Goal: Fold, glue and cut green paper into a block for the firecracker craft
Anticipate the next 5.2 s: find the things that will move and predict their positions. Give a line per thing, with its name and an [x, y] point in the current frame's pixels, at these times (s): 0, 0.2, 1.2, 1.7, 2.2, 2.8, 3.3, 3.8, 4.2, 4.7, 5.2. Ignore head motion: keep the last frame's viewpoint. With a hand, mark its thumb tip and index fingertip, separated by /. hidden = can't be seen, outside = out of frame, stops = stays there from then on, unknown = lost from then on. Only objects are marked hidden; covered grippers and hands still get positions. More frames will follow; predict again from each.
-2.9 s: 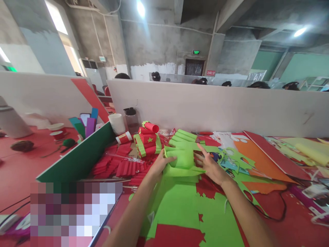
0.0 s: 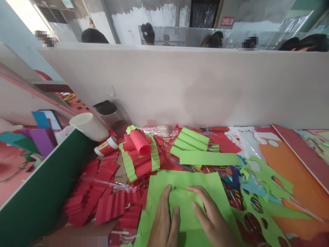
green paper block: [184, 208] [183, 207] [183, 211] [184, 211] [183, 211] [183, 209] [181, 207] [185, 204] [187, 202] [190, 205] [189, 200]
green paper wrapping sheet: [188, 200] [188, 200] [189, 226] [188, 226] [186, 226] [187, 226] [184, 228] [187, 224] [188, 222] [195, 223] [198, 217]
left hand: [176, 210]/[170, 186] [176, 207]/[171, 186] [159, 187]/[169, 181] [172, 179]/[173, 176] [170, 183]/[175, 179] [182, 179]/[184, 181] [177, 188]/[189, 189] [179, 187]/[185, 181] [175, 193]/[186, 177] [197, 224]/[188, 184] [190, 219]/[187, 184]
right hand: [194, 204]/[189, 188] [193, 201]/[188, 185] [183, 237]/[176, 199] [184, 236]/[178, 199] [183, 237]/[176, 199] [183, 235]/[176, 197] [182, 230]/[173, 199] [185, 216]/[182, 186] [191, 187]/[188, 180] [192, 188]/[186, 183] [212, 180]/[205, 177]

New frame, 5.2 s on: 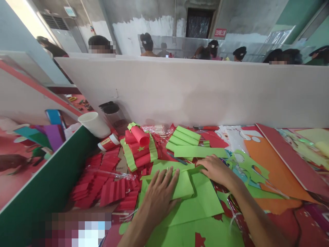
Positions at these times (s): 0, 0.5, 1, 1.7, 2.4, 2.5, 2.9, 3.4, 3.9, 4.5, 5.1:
green paper wrapping sheet: [189, 200] [190, 199] [190, 199] [189, 199] [190, 199] [190, 199] [188, 199] [186, 202] [184, 203] [181, 206] [181, 206]
right hand: [202, 169]/[196, 167] [201, 170]/[197, 164] [210, 172]/[195, 172] [204, 167]/[193, 163] [196, 170]/[192, 161] [194, 170]/[191, 161] [193, 166]/[188, 163] [185, 170]/[180, 170] [183, 168]/[179, 168] [180, 169]/[182, 173] [182, 169]/[181, 165]

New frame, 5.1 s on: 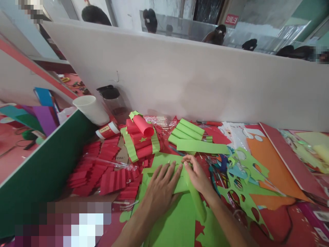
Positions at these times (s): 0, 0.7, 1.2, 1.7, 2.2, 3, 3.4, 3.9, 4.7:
right hand: [185, 163]/[183, 159] [193, 210]/[195, 173] [207, 216]/[197, 190] [201, 216]/[193, 199] [206, 215]/[198, 196] [200, 209]/[193, 210] [201, 214]/[195, 208] [202, 209]/[200, 202] [199, 205]/[194, 191]

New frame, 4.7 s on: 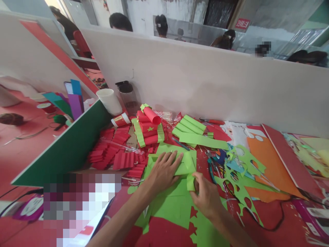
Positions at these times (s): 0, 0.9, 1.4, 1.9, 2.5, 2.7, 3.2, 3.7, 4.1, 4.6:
right hand: [196, 189]/[192, 177] [202, 185]/[194, 179] [203, 188]/[191, 183] [201, 190]/[189, 184] [198, 197]/[182, 199] [195, 194]/[184, 196] [195, 188]/[188, 184] [196, 182]/[190, 178] [188, 183]/[187, 185] [187, 160]/[182, 149]

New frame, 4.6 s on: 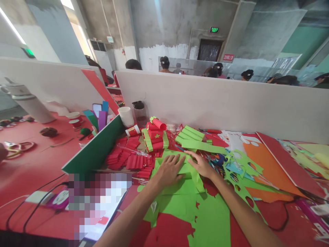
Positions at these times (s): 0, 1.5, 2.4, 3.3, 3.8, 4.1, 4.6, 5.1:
green paper block: [184, 168] [180, 168] stops
green paper wrapping sheet: [184, 182] [175, 182] [174, 182] [173, 179] [172, 178] [172, 178] [172, 178] [175, 179]
left hand: [185, 176]/[185, 157] [199, 196]/[197, 193] [198, 194]/[201, 184] [194, 188]/[197, 186] [191, 186]/[190, 186] [192, 179]/[192, 180] [191, 171]/[192, 172] [190, 170]/[190, 172]
right hand: [189, 160]/[184, 151] [183, 156]/[181, 161] [183, 156]/[183, 162] [183, 156]/[182, 161] [183, 156]/[183, 161] [182, 156]/[183, 161] [184, 162]/[186, 163] [187, 154]/[179, 154]

